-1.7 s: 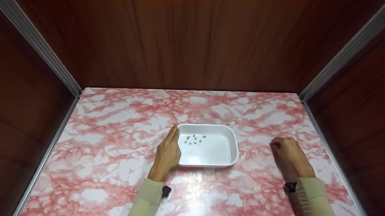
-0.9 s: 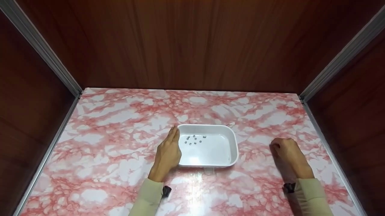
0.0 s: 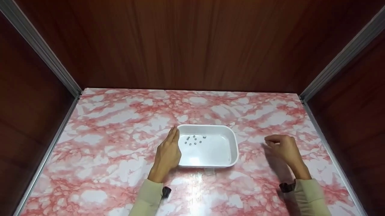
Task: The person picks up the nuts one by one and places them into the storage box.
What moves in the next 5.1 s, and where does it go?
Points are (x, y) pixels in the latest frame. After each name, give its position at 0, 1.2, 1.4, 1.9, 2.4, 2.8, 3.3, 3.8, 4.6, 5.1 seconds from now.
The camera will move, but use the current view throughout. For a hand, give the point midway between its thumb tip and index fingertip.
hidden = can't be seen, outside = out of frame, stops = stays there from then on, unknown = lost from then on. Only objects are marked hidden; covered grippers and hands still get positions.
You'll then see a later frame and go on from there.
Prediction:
small metal nut: (266, 140) (224, 130) (217, 128) (205, 129) (197, 131) (187, 136) stops
right hand: (268, 139) (228, 126) (221, 125) (208, 124) (200, 130) (200, 130) (210, 128) (233, 130) (268, 132) (275, 136)

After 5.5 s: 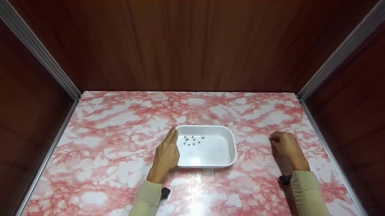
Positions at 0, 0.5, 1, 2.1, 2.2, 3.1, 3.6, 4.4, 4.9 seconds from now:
small metal nut: hidden hidden hidden (258, 132) (255, 132) (229, 127) (213, 127) (195, 131) (191, 133)
right hand: (273, 137) (274, 137) (275, 137) (260, 131) (258, 130) (232, 125) (217, 124) (198, 130) (196, 132)

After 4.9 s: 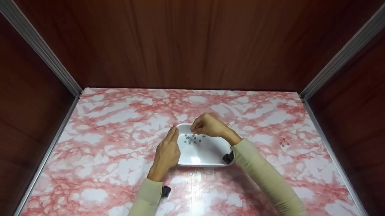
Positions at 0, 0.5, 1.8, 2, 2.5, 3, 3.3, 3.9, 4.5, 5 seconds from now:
small metal nut: (192, 132) (191, 140) stops
right hand: (197, 130) (200, 128) (260, 138) (269, 140) (282, 144) stops

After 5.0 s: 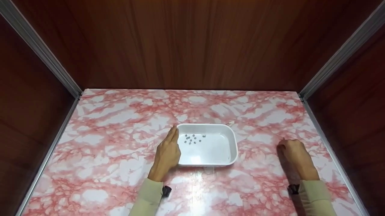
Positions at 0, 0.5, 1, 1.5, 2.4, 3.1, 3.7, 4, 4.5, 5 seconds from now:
small metal nut: hidden (278, 142) (261, 137) (239, 132) (205, 127) (190, 128) (186, 129) (189, 139) stops
right hand: (283, 144) (279, 143) (264, 134) (243, 128) (209, 123) (193, 127) (191, 128) (196, 129) (226, 126) (262, 131)

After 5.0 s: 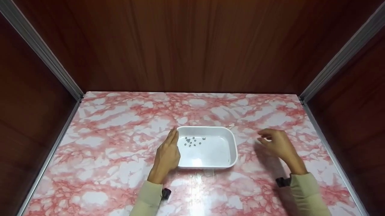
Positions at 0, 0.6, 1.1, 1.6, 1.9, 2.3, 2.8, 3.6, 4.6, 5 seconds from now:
small metal nut: hidden hidden hidden hidden hidden hidden hidden (250, 138) (210, 136) (202, 133)
right hand: (261, 134) (277, 139) (280, 142) (281, 143) (281, 143) (281, 143) (279, 144) (253, 137) (213, 133) (205, 130)

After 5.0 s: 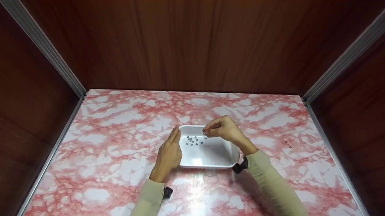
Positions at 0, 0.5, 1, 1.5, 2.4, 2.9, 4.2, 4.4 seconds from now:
small metal nut: (205, 133) (197, 131) (195, 133) (194, 138) stops
right hand: (208, 130) (201, 129) (199, 131) (207, 129) (265, 134) (291, 144) stops

